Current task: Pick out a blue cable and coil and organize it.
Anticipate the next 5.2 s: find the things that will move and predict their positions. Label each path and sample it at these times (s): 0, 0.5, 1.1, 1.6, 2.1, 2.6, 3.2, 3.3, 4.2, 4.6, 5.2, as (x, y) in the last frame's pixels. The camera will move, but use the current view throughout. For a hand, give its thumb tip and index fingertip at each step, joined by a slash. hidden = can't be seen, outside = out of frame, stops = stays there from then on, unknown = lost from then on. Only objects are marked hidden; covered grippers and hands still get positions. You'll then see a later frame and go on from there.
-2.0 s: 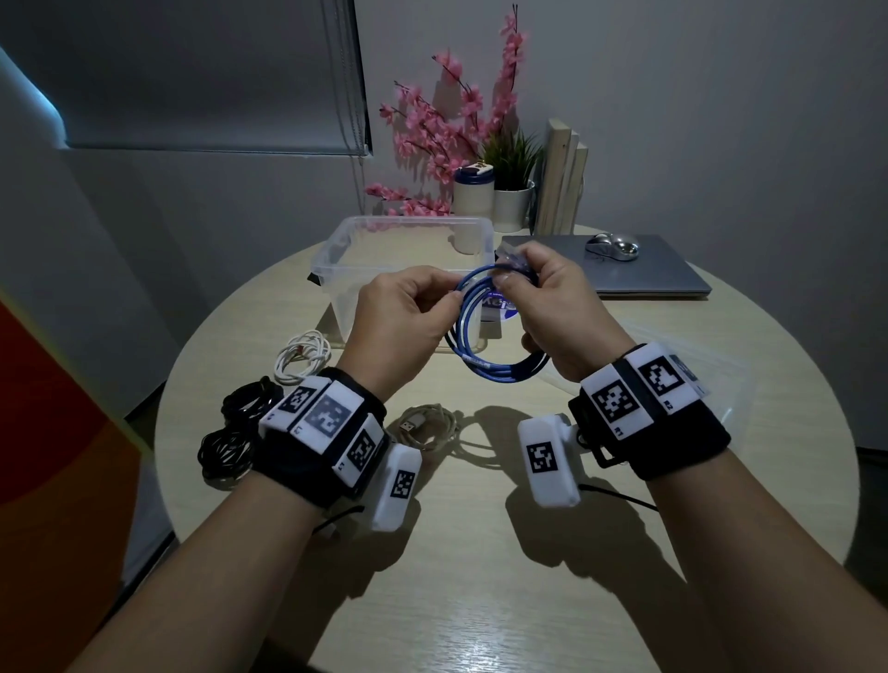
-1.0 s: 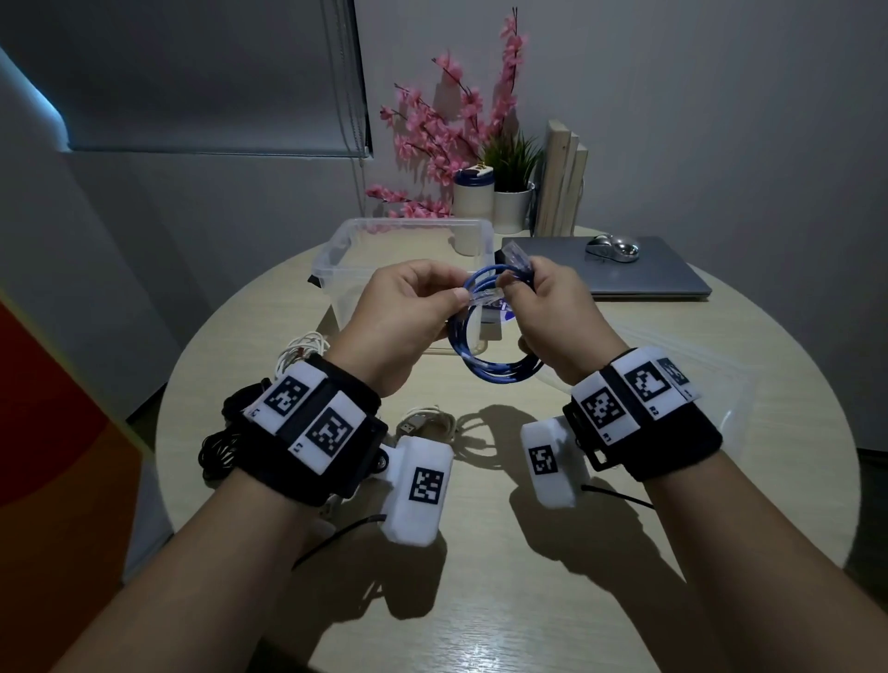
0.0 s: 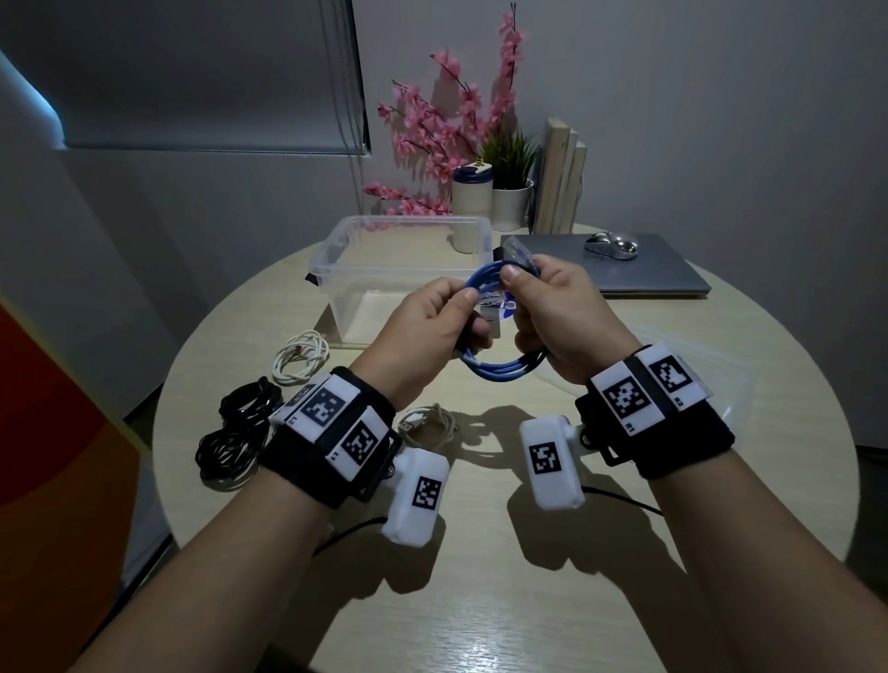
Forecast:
blue coiled cable: (501, 321) (466, 318) (492, 317) (500, 325) (495, 323) (477, 323) (484, 312) (486, 312) (481, 313) (485, 321) (471, 320)
left hand: (471, 292)/(485, 299) (431, 292)/(441, 297) (462, 263)/(472, 292) (481, 294)/(486, 300) (479, 290)/(477, 298) (448, 278)/(457, 295) (453, 269)/(466, 280) (451, 271)/(463, 282) (448, 289)/(458, 285) (454, 296)/(475, 291) (436, 300)/(447, 298)
right hand: (507, 266)/(491, 278) (524, 252)/(501, 272) (514, 252)/(489, 260) (522, 254)/(498, 273) (516, 265)/(491, 271) (517, 252)/(492, 256) (521, 274)/(498, 277) (497, 275)/(487, 282) (495, 282)/(480, 270) (478, 305)/(483, 257) (500, 262)/(509, 255)

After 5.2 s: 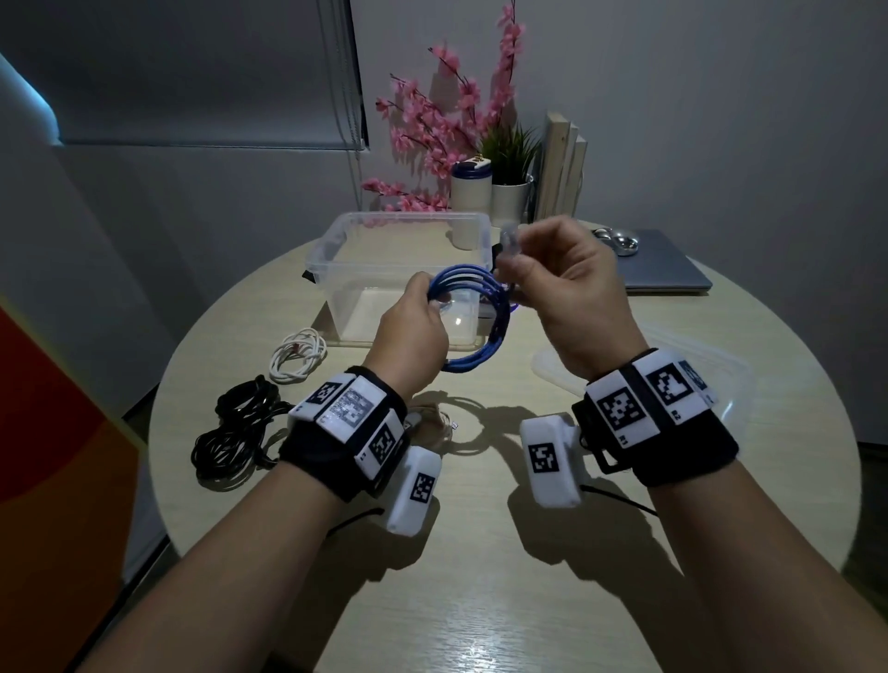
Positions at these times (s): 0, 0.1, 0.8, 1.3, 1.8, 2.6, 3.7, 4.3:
blue coiled cable: (469, 318) (472, 313) (484, 324) (484, 322) (487, 321) (484, 328) (454, 354) (443, 343)
left hand: (433, 298)/(445, 295) (435, 292)/(449, 287) (458, 280)/(462, 281) (458, 280)/(459, 287) (461, 286)/(468, 284) (450, 287)/(463, 286) (420, 337)/(447, 314) (417, 303)/(432, 305)
right hand: (499, 259)/(507, 252) (520, 250)/(531, 247) (494, 290)/(496, 263) (496, 280)/(490, 265) (499, 276)/(490, 264) (496, 284)/(481, 290) (475, 330)/(482, 321) (458, 322)/(472, 319)

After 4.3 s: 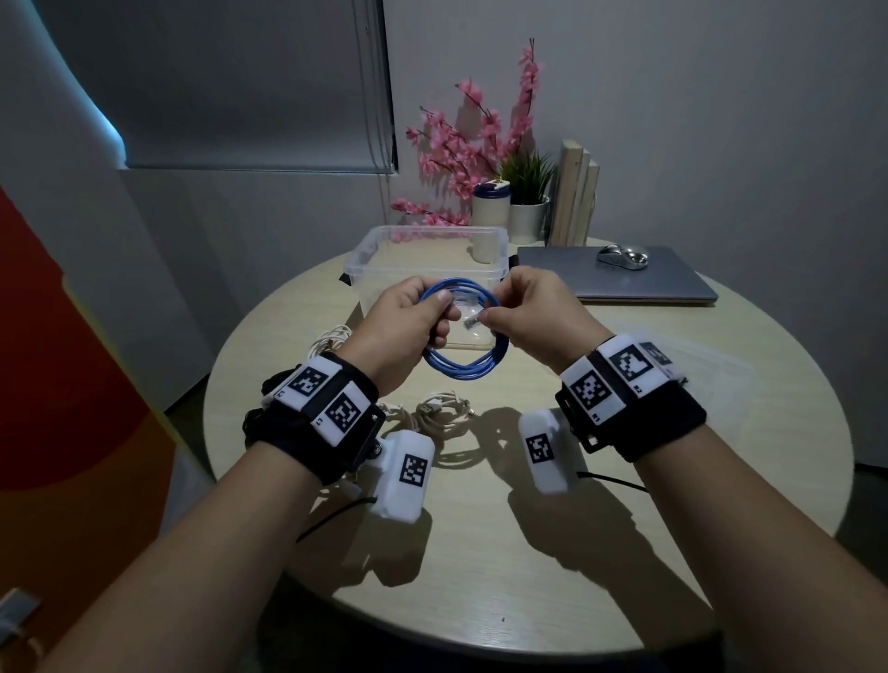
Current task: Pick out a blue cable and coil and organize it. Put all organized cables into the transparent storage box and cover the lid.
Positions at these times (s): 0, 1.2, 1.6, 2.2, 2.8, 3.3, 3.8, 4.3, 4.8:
blue coiled cable: (463, 329) (431, 353) (437, 321) (437, 264) (445, 235) (479, 312) (485, 350) (488, 338) (488, 338)
transparent storage box: (427, 275) (427, 275) (427, 275) (427, 275) (423, 262) (469, 290) (462, 298) stops
white coiled cable: (444, 415) (444, 415) (444, 415) (437, 400) (380, 252) (419, 300) (440, 341) (425, 364) (425, 364)
left hand: (442, 294)/(455, 296) (415, 328)/(429, 323) (402, 356)/(406, 361) (429, 387)/(418, 375) (368, 238)/(361, 246) (406, 276)/(388, 275) (417, 295)/(429, 294) (416, 298)/(426, 304) (342, 361)/(334, 370)
right hand: (477, 312)/(489, 309) (455, 332)/(452, 323) (466, 307)/(463, 301) (471, 270)/(473, 255) (476, 240)/(474, 231) (516, 283)/(527, 289) (490, 347)/(495, 338) (484, 317)/(481, 317) (399, 348)/(399, 363)

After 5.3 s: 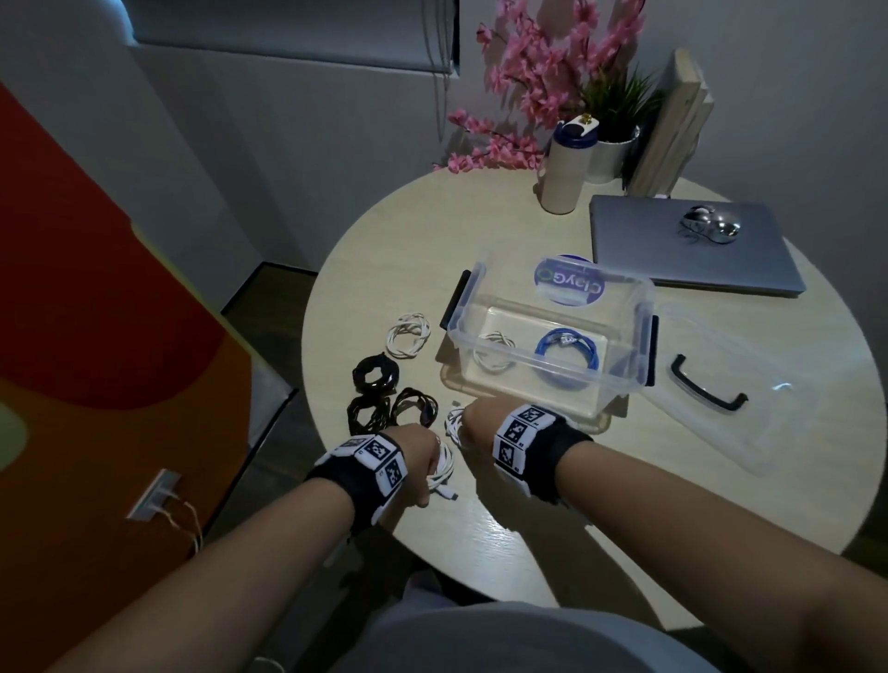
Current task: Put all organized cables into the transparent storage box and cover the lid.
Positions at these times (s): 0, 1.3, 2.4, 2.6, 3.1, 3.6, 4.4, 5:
white coiled cable: (459, 425) (531, 328) (549, 335) stops
white coiled cable: (438, 468) (501, 327) stops
black coiled cable: (368, 412) hidden (372, 418) (372, 413) (425, 270) (534, 333) hidden hidden
black coiled cable: (413, 407) (413, 407) (420, 408) (420, 413) (471, 283) (577, 344) hidden hidden
left hand: (425, 503)/(419, 484) (508, 319)/(497, 313) (380, 453)/(370, 432) (379, 438)/(370, 427) (445, 303)/(415, 302) (518, 347)/(502, 336) (423, 293)/(430, 294) (365, 406)/(368, 386)
right hand: (486, 446)/(479, 438) (554, 318)/(555, 316) (433, 428)/(440, 423) (441, 442)/(437, 427) (476, 305)/(486, 310) (589, 363)/(607, 358) (484, 312)/(483, 323) (398, 381)/(409, 372)

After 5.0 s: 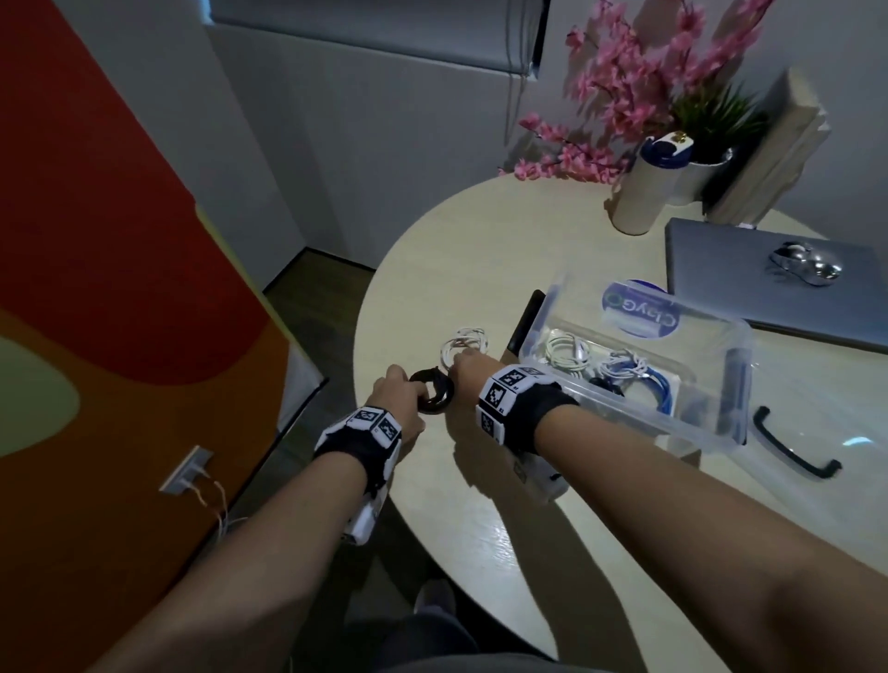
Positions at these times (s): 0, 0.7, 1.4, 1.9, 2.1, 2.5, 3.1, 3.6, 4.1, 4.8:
transparent storage box: (631, 365) (631, 365) (631, 365) (631, 365) (631, 365) (653, 358) (578, 298) stops
transparent lid with black handle: (805, 444) (805, 444) (805, 444) (805, 444) (805, 444) (842, 446) (708, 432) (703, 444) (708, 465) (701, 491)
white coiled cable: (465, 348) (451, 349) (607, 352) (610, 358) (556, 291) stops
black coiled cable: (431, 390) (412, 321) (593, 339) (580, 369) (508, 306) stops
left hand: (416, 420)/(420, 399) (418, 334)/(408, 344) (602, 353)/(578, 339) (597, 364)/(569, 359) (653, 367)/(634, 351) (689, 435)/(680, 427) (612, 346)/(611, 344) (603, 415)/(581, 411) (598, 447)/(584, 436) (591, 435)/(575, 426)
right hand: (453, 398)/(464, 388) (449, 362)/(454, 367) (614, 347)/(630, 360) (644, 351)/(642, 345) (705, 310)/(699, 320) (789, 409)/(779, 400) (680, 438)/(664, 421) (703, 416)/(713, 407) (710, 431)/(718, 421) (696, 414)/(692, 412)

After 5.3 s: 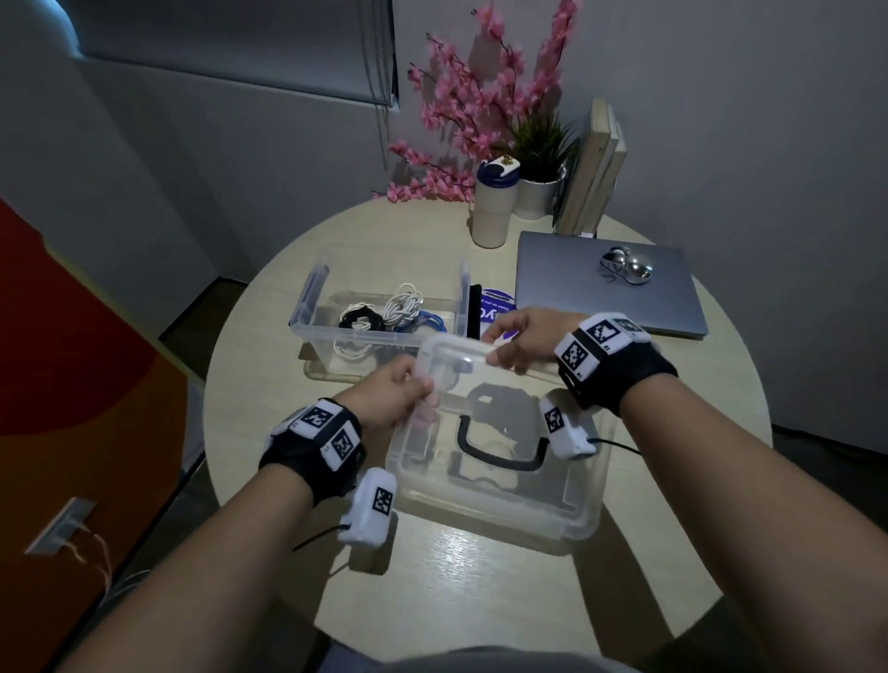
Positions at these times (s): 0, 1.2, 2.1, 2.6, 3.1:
transparent lid with black handle: (499, 438) (375, 285) (372, 285) (376, 290) (377, 291)
left hand: (426, 379)/(433, 379) (308, 279)/(313, 287) (303, 280)/(311, 294) (329, 287)/(326, 313) (330, 276)/(316, 314)
right hand: (484, 358)/(484, 350) (457, 282)/(469, 296) (466, 273)/(470, 301) (446, 289)/(473, 312) (456, 277)/(476, 299)

